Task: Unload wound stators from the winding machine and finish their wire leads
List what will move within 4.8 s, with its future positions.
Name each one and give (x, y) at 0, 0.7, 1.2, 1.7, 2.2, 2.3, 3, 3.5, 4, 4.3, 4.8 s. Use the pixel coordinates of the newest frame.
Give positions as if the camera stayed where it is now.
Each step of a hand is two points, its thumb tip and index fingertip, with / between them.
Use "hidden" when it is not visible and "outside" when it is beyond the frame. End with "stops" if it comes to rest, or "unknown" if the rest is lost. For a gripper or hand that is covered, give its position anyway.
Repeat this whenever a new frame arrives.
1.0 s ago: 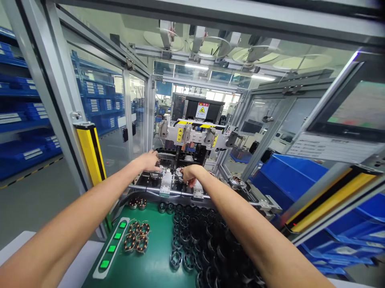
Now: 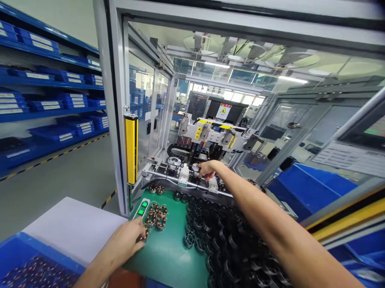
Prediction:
copper-wound stator: (144, 234) (146, 227) (147, 229) (147, 229) hidden hidden hidden hidden hidden hidden hidden
copper-wound stator: hidden (158, 238) (159, 230) (159, 230) hidden hidden hidden hidden hidden hidden hidden
copper-wound stator: hidden (225, 175) (225, 175) (225, 175) (228, 176) (228, 176) (240, 164) (140, 248) (140, 241) (141, 238) (141, 238)
copper-wound stator: (252, 183) (252, 183) (252, 183) (252, 183) (254, 183) (254, 184) outside (160, 266) (159, 231) (154, 245) (154, 245)
left hand: (139, 242)/(141, 244) (142, 234)/(151, 221) (144, 235)/(151, 213) (220, 183)/(220, 174) (231, 181)/(227, 174) (230, 182)/(226, 175) (244, 172)/(236, 171) (148, 251)/(140, 262) (164, 235)/(167, 228) (201, 228)/(201, 221) (225, 254)/(212, 220)

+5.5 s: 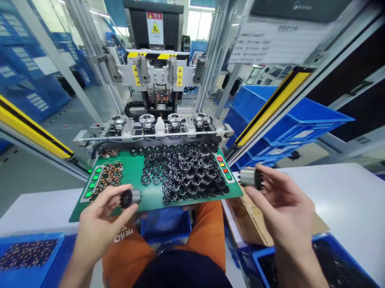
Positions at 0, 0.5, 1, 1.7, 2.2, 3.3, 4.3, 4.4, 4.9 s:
unwound black and silver stator core: (131, 198) (137, 201) (139, 201) (135, 193) (149, 202) (173, 113) (177, 118) (178, 119) (175, 118)
unwound black and silver stator core: (251, 178) (247, 189) (242, 189) (245, 186) (243, 189) (200, 112) (197, 119) stops
left hand: (138, 202)/(131, 187) (147, 198)/(141, 193) (148, 200)/(141, 193) (142, 196)/(132, 188) (156, 206)/(148, 197) (178, 114)/(176, 109) (178, 125)/(180, 113) (178, 125)/(180, 115) (170, 121)/(169, 111)
right hand: (240, 184)/(251, 166) (239, 188)/(245, 185) (236, 189)/(241, 186) (245, 187)/(249, 175) (239, 188)/(241, 185) (200, 114)/(200, 110) (204, 124)/(199, 114) (204, 123)/(199, 114) (198, 122)/(198, 116)

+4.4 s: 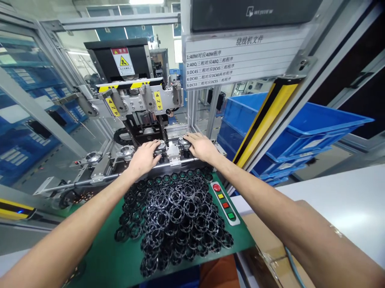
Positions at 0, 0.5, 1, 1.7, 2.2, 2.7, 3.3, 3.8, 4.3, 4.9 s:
unwound black and silver stator core: hidden hidden hidden outside outside (93, 280) (109, 274) (92, 267) (112, 269) (99, 275)
unwound black and silver stator core: hidden hidden hidden outside outside (271, 259) (249, 239) (257, 241) (247, 241) (249, 229)
left hand: (160, 155)/(161, 142) (143, 156)/(140, 145) (119, 245)/(118, 237) outside outside (99, 283)/(96, 255) (117, 275)/(113, 255) (96, 273)/(95, 253) (119, 270)/(117, 253) (100, 277)/(103, 259)
right hand: (189, 148)/(183, 138) (180, 151)/(179, 143) (110, 247)/(115, 233) outside outside (257, 264)/(269, 242) (238, 243)/(248, 230) (249, 243)/(257, 230) (239, 245)/(247, 233) (240, 236)/(249, 217)

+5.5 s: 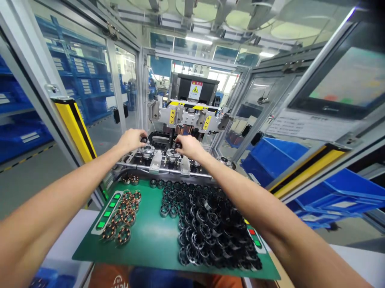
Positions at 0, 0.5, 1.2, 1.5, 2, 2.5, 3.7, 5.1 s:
copper-wound stator: (123, 236) (123, 236) (123, 236) (123, 236) (123, 236) (123, 236) (123, 241) outside
unwound black and silver stator core: (144, 140) (147, 143) (149, 151) stops
unwound black and silver stator core: (177, 145) (174, 148) (171, 154) (171, 154) (171, 154) (174, 153) stops
left hand: (148, 143)/(147, 137) (150, 147)/(149, 143) (151, 156)/(152, 145) (150, 157)/(150, 145) (150, 157)/(150, 148) (149, 156)/(150, 147) (133, 251)/(129, 250) outside
right hand: (175, 149)/(176, 143) (170, 152)/(171, 147) (170, 161)/(171, 153) (169, 164)/(170, 155) (166, 161)/(167, 151) (198, 159)/(198, 151) (259, 242)/(261, 240) outside

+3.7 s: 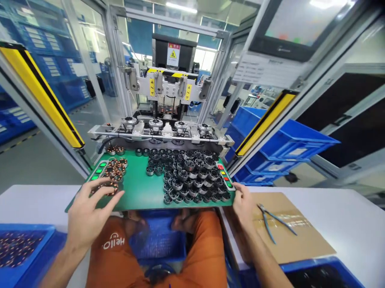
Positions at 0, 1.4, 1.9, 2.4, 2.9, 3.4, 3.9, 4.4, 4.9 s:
copper-wound stator: (109, 188) (170, 255) (169, 245) (172, 243) (174, 260) (173, 260) (166, 252) (165, 250) (163, 241)
left hand: (119, 192)/(115, 194) (157, 262)/(161, 265) (144, 260)/(162, 253) (155, 250)/(156, 240) (153, 247)/(155, 257) (158, 244)/(159, 257) (166, 251)/(161, 225) (168, 242)/(167, 232) (169, 233)/(162, 228)
right hand: (230, 184)/(232, 184) (172, 248)/(165, 238) (169, 241)/(165, 232) (166, 252)/(169, 230) (173, 260)/(170, 233) (173, 259)/(173, 229) (163, 251)/(166, 219) (170, 232)/(172, 235) (168, 240)/(171, 238)

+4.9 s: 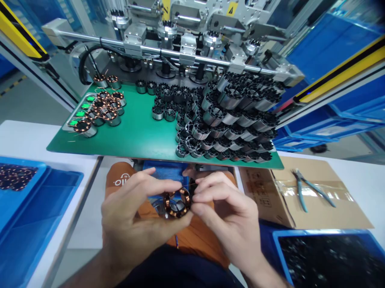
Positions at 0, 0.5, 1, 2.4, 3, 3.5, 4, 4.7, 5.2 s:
copper-wound stator: (177, 202) (175, 203) (174, 198) (191, 220) (187, 225) (190, 230) (195, 232) (166, 205) (156, 136)
left hand: (188, 195)/(177, 189) (186, 197)/(184, 187) (188, 190)/(173, 202) (172, 199)/(175, 203) (185, 234)/(199, 211) (188, 236)/(199, 218) (190, 236)/(204, 236) (163, 203)/(167, 199) (127, 138)/(102, 130)
right hand: (187, 206)/(193, 206) (196, 197)/(199, 203) (185, 192)/(180, 188) (199, 219)/(206, 228) (240, 232)/(217, 223) (210, 253)/(228, 268) (208, 249)/(217, 256) (207, 226)/(214, 223) unknown

